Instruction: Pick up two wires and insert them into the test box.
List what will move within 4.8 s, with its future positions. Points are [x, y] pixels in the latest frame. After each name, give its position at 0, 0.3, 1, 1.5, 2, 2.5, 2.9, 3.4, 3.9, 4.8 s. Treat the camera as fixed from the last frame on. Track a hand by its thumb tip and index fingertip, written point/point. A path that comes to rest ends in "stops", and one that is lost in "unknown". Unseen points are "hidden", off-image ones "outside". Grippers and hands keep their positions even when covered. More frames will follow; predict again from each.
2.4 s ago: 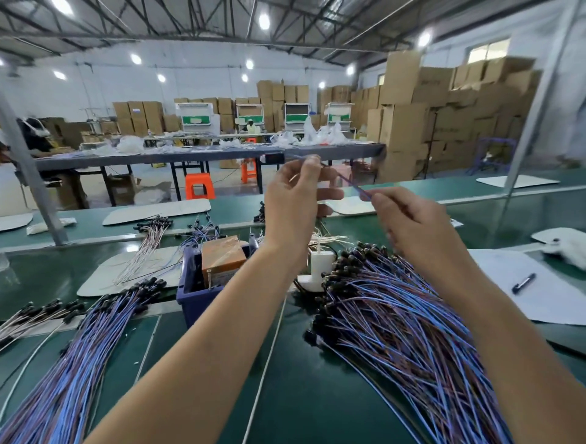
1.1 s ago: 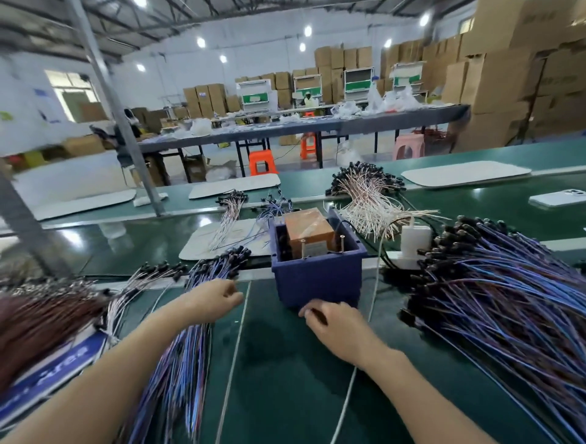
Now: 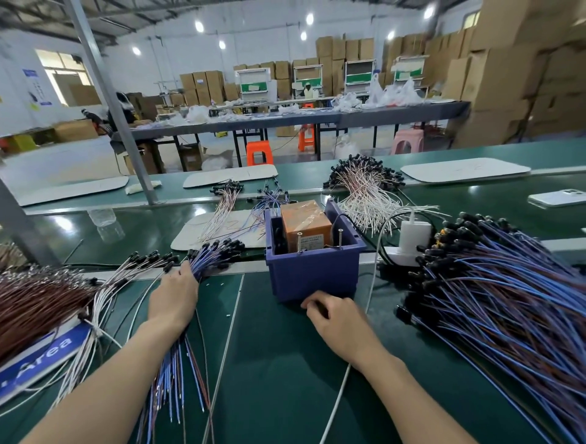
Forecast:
blue and brown wire pair with black lamp: hidden hidden hidden hidden [203, 262] [351, 316] [318, 318] [318, 359] [320, 361] [318, 349]
left hand: [182, 282]/[183, 270] [187, 272]/[183, 273] [197, 272]/[196, 284] [183, 255]/[194, 263] [204, 224]/[215, 220] [340, 318]/[344, 310] [252, 272]/[271, 252] [301, 293]/[321, 280] [307, 291]/[309, 291] [266, 290]/[273, 284]
right hand: [309, 302]/[303, 306] [309, 302]/[303, 306] [311, 301]/[303, 305] [312, 300]/[304, 305] [323, 287]/[308, 294] [410, 253]/[404, 252] [372, 257]/[356, 262] [328, 269]/[309, 273] [321, 278]/[308, 274] [353, 272]/[347, 267]

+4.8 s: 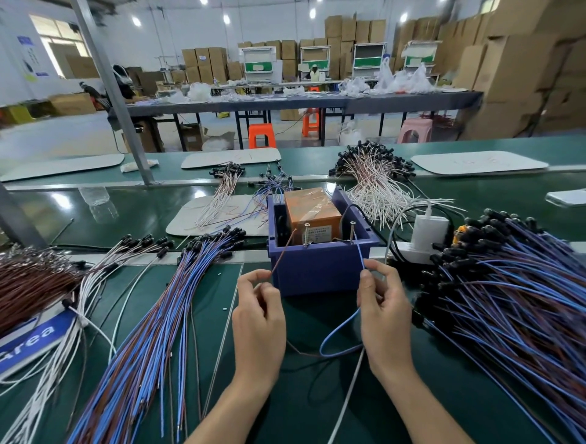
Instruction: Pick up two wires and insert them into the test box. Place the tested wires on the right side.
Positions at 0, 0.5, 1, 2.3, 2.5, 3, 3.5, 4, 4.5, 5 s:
blue and brown wire pair with black lamp: [323, 353] [322, 354] [323, 354] [318, 357] [319, 349] [349, 349] [523, 103] [583, 206] outside hidden
left hand: [268, 285]/[276, 280] [269, 286]/[280, 280] [269, 285]/[281, 283] [255, 287]/[259, 269] [247, 288]/[249, 271] [343, 298]/[333, 275] [504, 63]/[531, 92] [487, 162]/[514, 180] [533, 221]/[523, 264] [381, 274]/[359, 309]
right hand: [364, 270]/[359, 265] [366, 273]/[362, 268] [364, 275]/[360, 269] [364, 279]/[355, 273] [374, 280]/[361, 286] [421, 243]/[394, 266] [576, 46]/[514, 19] outside outside [412, 278]/[396, 265]

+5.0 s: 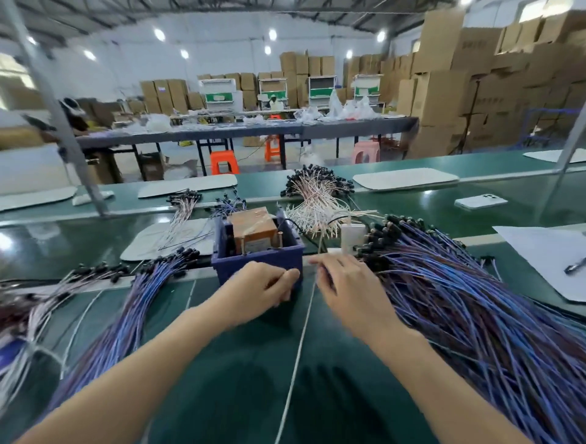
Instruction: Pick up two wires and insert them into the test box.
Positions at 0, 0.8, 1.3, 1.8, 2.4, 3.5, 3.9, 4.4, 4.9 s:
blue and brown wire pair with black lamp: hidden hidden [197, 268] [208, 361] [245, 296] [261, 354] [258, 353] [258, 342] [255, 348]
left hand: [297, 270]/[283, 301] [135, 279]/[134, 283] [205, 247]/[198, 249] [288, 313]/[286, 315] [196, 276]/[197, 262] [254, 305]/[257, 293] [240, 293]/[242, 292] [213, 303]/[221, 283] [218, 299]/[224, 284]
right hand: [320, 270]/[310, 262] [250, 299]/[242, 300] [271, 272]/[254, 278] [307, 258]/[300, 263] [302, 266]/[284, 268] [259, 284]/[249, 280] [265, 279]/[253, 274] [295, 270]/[282, 261] [285, 275]/[271, 272]

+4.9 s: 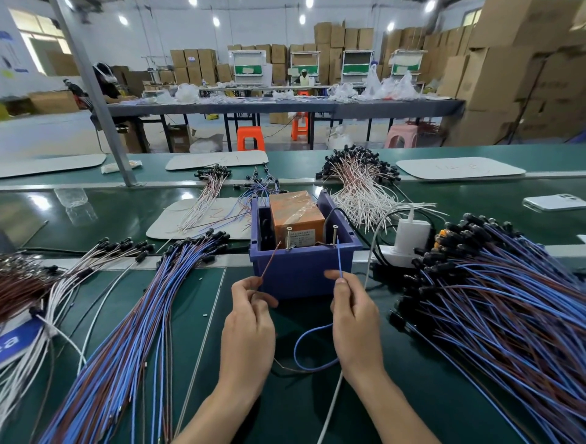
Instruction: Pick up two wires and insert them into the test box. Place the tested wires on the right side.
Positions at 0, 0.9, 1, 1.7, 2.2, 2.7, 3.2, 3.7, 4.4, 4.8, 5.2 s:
blue and brown wire pair with black lamp: [301, 365] [300, 367] [300, 367] [300, 367] [297, 366] [296, 360] [329, 317] [484, 177] [578, 265] outside hidden
left hand: [258, 298]/[267, 283] [259, 298]/[269, 284] [260, 299]/[270, 284] [258, 298]/[269, 284] [240, 293]/[244, 283] [228, 306]/[218, 281] [410, 349]/[408, 297] [470, 148]/[509, 165] [487, 207]/[486, 227] [525, 234]/[508, 240] [443, 235]/[441, 241]
right hand: [340, 280]/[324, 274] [339, 280]/[321, 276] [339, 280]/[321, 276] [339, 280]/[321, 277] [341, 281]/[323, 277] [369, 290]/[350, 265] [447, 232]/[402, 256] [526, 173]/[474, 133] outside outside [517, 280]/[501, 266]

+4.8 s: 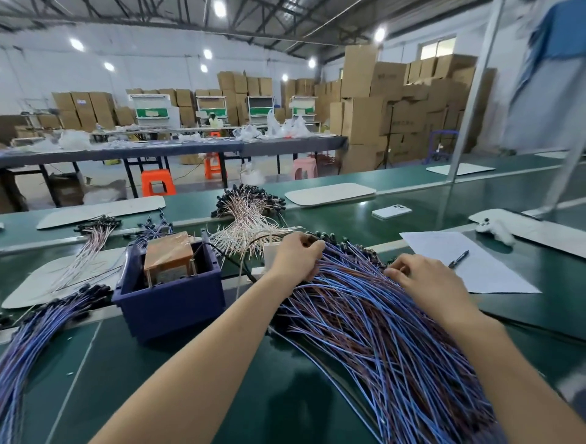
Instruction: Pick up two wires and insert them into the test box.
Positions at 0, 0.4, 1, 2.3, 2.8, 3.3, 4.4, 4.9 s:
blue and brown wire pair with black lamp: hidden hidden hidden outside [191, 363] [150, 330] [148, 425] [149, 408]
left hand: [322, 240]/[317, 246] [267, 251]/[271, 255] [38, 338]/[14, 334] [5, 294]/[30, 293] [190, 363]/[176, 370] [100, 336]/[102, 320] [156, 348]/[162, 338] [118, 338]/[118, 333]
right hand: [383, 267]/[390, 273] [313, 273]/[309, 266] [157, 342]/[150, 346] [176, 321]/[156, 326] [247, 285]/[232, 286] [240, 283]/[239, 299] [154, 322]/[142, 321] [192, 300]/[187, 291]

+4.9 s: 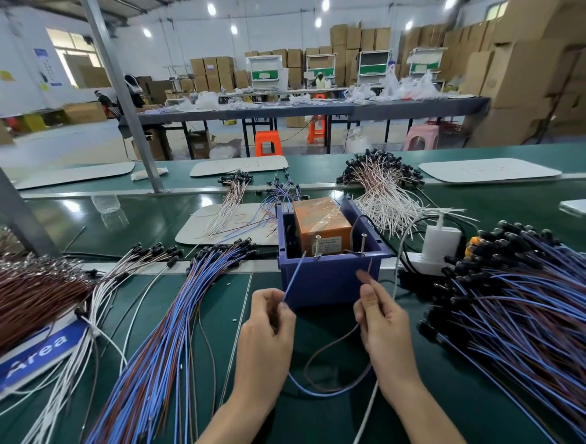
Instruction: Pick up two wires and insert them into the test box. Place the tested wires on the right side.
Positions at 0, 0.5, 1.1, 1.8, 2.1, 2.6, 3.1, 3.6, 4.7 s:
blue and brown wire pair with black lamp: [320, 392] [322, 382] [320, 382] [320, 383] [320, 383] [314, 378] [318, 379] [486, 331] hidden
left hand: [285, 304]/[289, 301] [286, 302]/[291, 300] [289, 303]/[293, 300] [290, 306]/[294, 302] [290, 306]/[294, 302] [264, 299]/[264, 284] [259, 308]/[247, 283] [504, 321]/[471, 326] [413, 287]/[388, 314]
right hand: [365, 284]/[354, 270] [376, 283]/[371, 276] [371, 280]/[366, 270] [370, 280]/[365, 271] [371, 279]/[366, 270] [382, 284]/[366, 277] [449, 296]/[391, 284] outside/[505, 178] [540, 297]/[520, 268]

